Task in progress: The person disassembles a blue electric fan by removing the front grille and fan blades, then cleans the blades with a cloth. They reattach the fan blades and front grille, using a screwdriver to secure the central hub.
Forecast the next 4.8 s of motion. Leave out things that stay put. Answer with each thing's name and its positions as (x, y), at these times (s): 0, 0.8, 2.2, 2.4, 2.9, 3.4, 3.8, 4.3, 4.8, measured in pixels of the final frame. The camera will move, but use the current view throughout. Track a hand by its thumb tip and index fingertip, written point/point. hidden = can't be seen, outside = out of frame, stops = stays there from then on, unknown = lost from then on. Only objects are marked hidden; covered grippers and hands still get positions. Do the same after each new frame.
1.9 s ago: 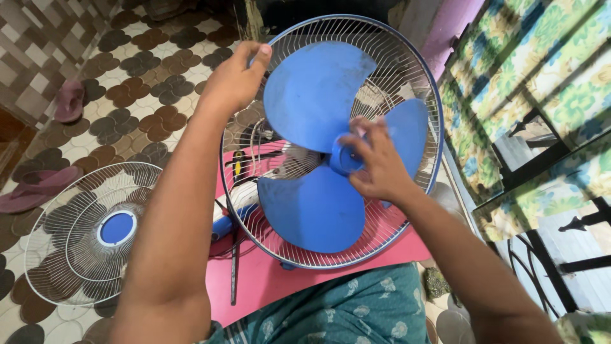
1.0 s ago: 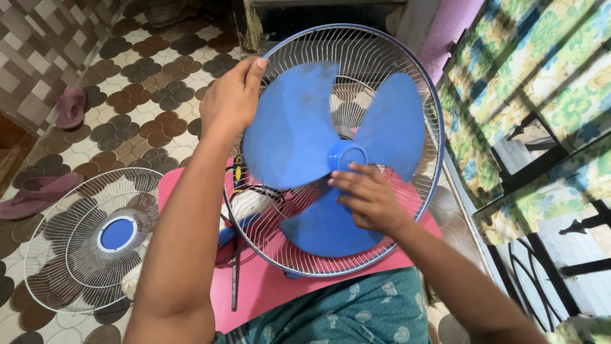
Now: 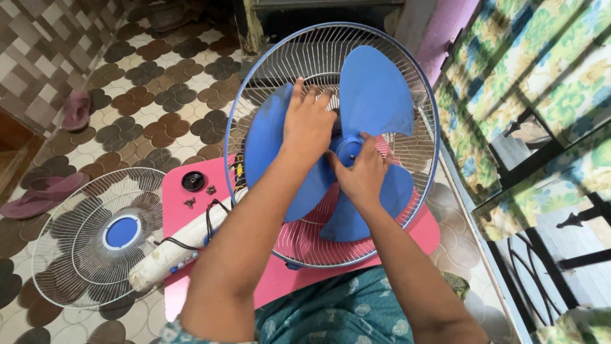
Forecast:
blue three-blade fan propeller: (347, 151) (344, 160) (347, 156) (350, 160) (396, 171) (391, 186) (497, 185) (480, 239) (449, 214)
white fan body with blue-rimmed rear grille: (323, 143) (319, 151) (322, 152) (324, 159) (304, 128) (304, 140) (328, 145) (334, 139) (329, 144)
left hand: (327, 122)/(330, 111) (319, 119)/(314, 86) (327, 151)/(332, 133) (329, 151)/(333, 132) (318, 169)/(317, 144) (324, 192)/(325, 159) (332, 192)/(334, 173) (369, 195)/(371, 190) (383, 200)/(384, 193)
right hand: (326, 154)/(364, 133) (326, 172)/(353, 145) (331, 167)/(362, 138) (339, 167)/(366, 133) (384, 187)/(399, 145) (388, 201)/(399, 167) (482, 194)/(499, 170) (471, 239)/(478, 225) (437, 212)/(450, 206)

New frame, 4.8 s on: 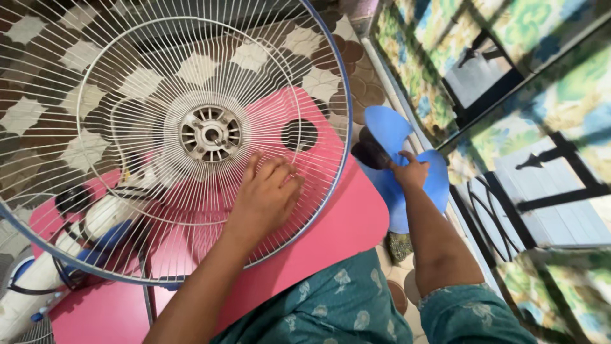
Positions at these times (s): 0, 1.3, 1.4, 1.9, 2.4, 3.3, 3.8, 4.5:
blue three-blade fan propeller: (403, 164) (370, 179) stops
white fan body with blue-rimmed rear grille: (210, 134) (225, 125) (221, 119) (252, 100) (266, 102) stops
round black fan cap: (74, 200) (74, 200) (74, 200) (74, 200) (80, 183) (65, 186) stops
small dark screws: (65, 231) (65, 231) (65, 231) (65, 231) (65, 231) (65, 223) (57, 228) (53, 242)
left hand: (298, 191)/(298, 181) (115, 306)/(76, 263) (122, 312)/(84, 268) (60, 226)/(44, 209) (95, 196)/(76, 170) (92, 220)/(87, 213) (81, 231)/(70, 217) (36, 214)/(25, 201)
right hand: (390, 165)/(404, 154) (350, 150)/(350, 134) (348, 145)/(342, 135) (321, 158)/(330, 134) (320, 158)/(327, 135) (323, 154)/(328, 135) (322, 153)/(328, 133) (322, 157)/(329, 138)

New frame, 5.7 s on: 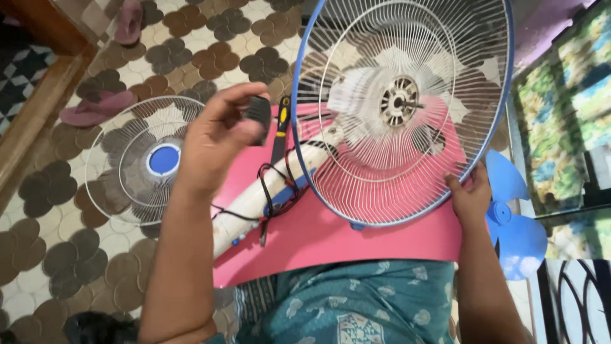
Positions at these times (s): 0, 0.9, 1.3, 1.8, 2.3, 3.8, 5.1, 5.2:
white fan body with blue-rimmed rear grille: (396, 101) (407, 101) (404, 103) (405, 100) (402, 100) (398, 104) (398, 88) (402, 88)
round black fan cap: (258, 119) (236, 172) stops
left hand: (252, 127)/(256, 93) (321, 112)/(298, 73) (302, 118)/(294, 69) (305, 122)/(296, 70) (305, 121)/(297, 70) (382, 115)/(395, 75) (294, 146)/(280, 135) (292, 139)/(278, 133)
right hand: (450, 175)/(469, 158) (458, 168)/(491, 151) (422, 118)/(433, 106) (411, 108)/(425, 131) (429, 109)/(427, 100) (418, 113)/(421, 112) (356, 91)/(357, 89) (355, 96)/(355, 93)

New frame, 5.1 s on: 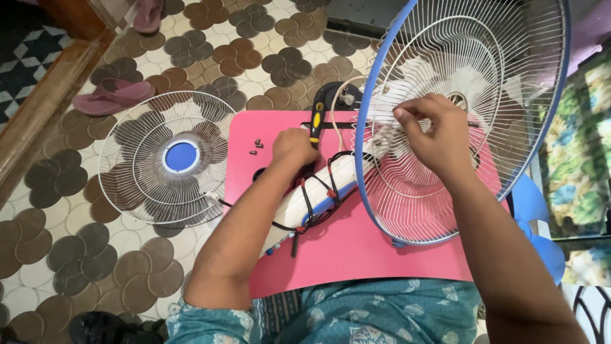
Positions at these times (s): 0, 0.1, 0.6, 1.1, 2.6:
metal file with black and yellow handle: (311, 153) (308, 150) (286, 127) outside (565, 230)
left hand: (319, 158)/(304, 146) (316, 151)/(302, 144) (283, 113)/(280, 114) outside (422, 161)/(449, 99)
right hand: (400, 112)/(401, 110) (399, 116)/(399, 113) (402, 145)/(404, 140) (422, 155)/(420, 148) (506, 186)/(494, 167)

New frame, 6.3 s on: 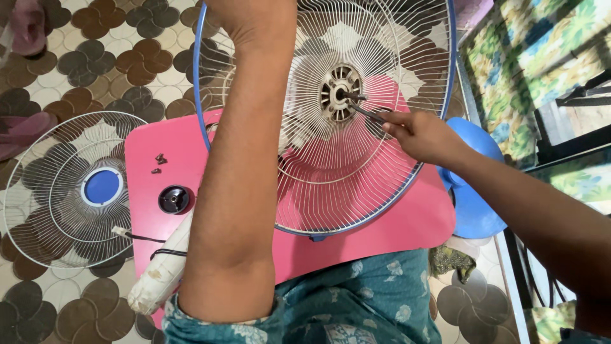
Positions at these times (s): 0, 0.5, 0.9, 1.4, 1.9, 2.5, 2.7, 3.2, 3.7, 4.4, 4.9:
metal file with black and yellow handle: (420, 136) (479, 132) (422, 145) (418, 183) (444, 186) (446, 189) (444, 186) (471, 152) (415, 211) (412, 228) (415, 227)
right hand: (388, 129)/(381, 117) (403, 124)/(375, 100) (389, 131)/(381, 126) (370, 152)/(364, 135) (365, 137)/(355, 116) (366, 139)/(358, 120) (371, 141)/(360, 117) (381, 130)/(356, 106) (360, 141)/(349, 142) (369, 165)/(356, 164) (370, 165)/(358, 163)

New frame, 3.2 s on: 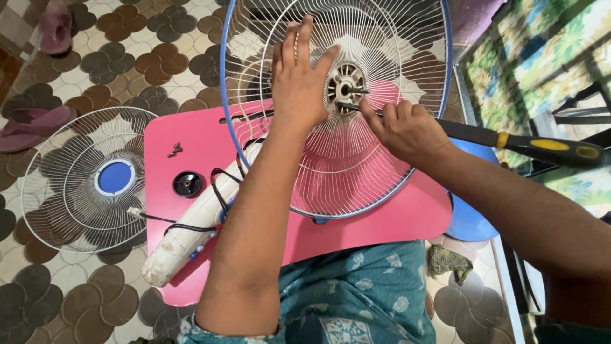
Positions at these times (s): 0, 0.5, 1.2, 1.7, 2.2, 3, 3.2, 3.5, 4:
metal file with black and yellow handle: (468, 133) (416, 189) (414, 203) (416, 204) (419, 209) (414, 214) (410, 211) (432, 241) outside
left hand: (321, 115)/(336, 47) (325, 109)/(342, 62) (338, 87)/(345, 86) (347, 82)/(346, 73) (338, 91)/(345, 85) unknown
right hand: (385, 122)/(363, 98) (365, 132)/(355, 134) (373, 155)/(361, 155) (374, 156)/(362, 154) (375, 167)/(363, 164) (373, 167)/(360, 165) (372, 167)/(360, 165) (424, 183)/(424, 177) (455, 287)/(457, 281)

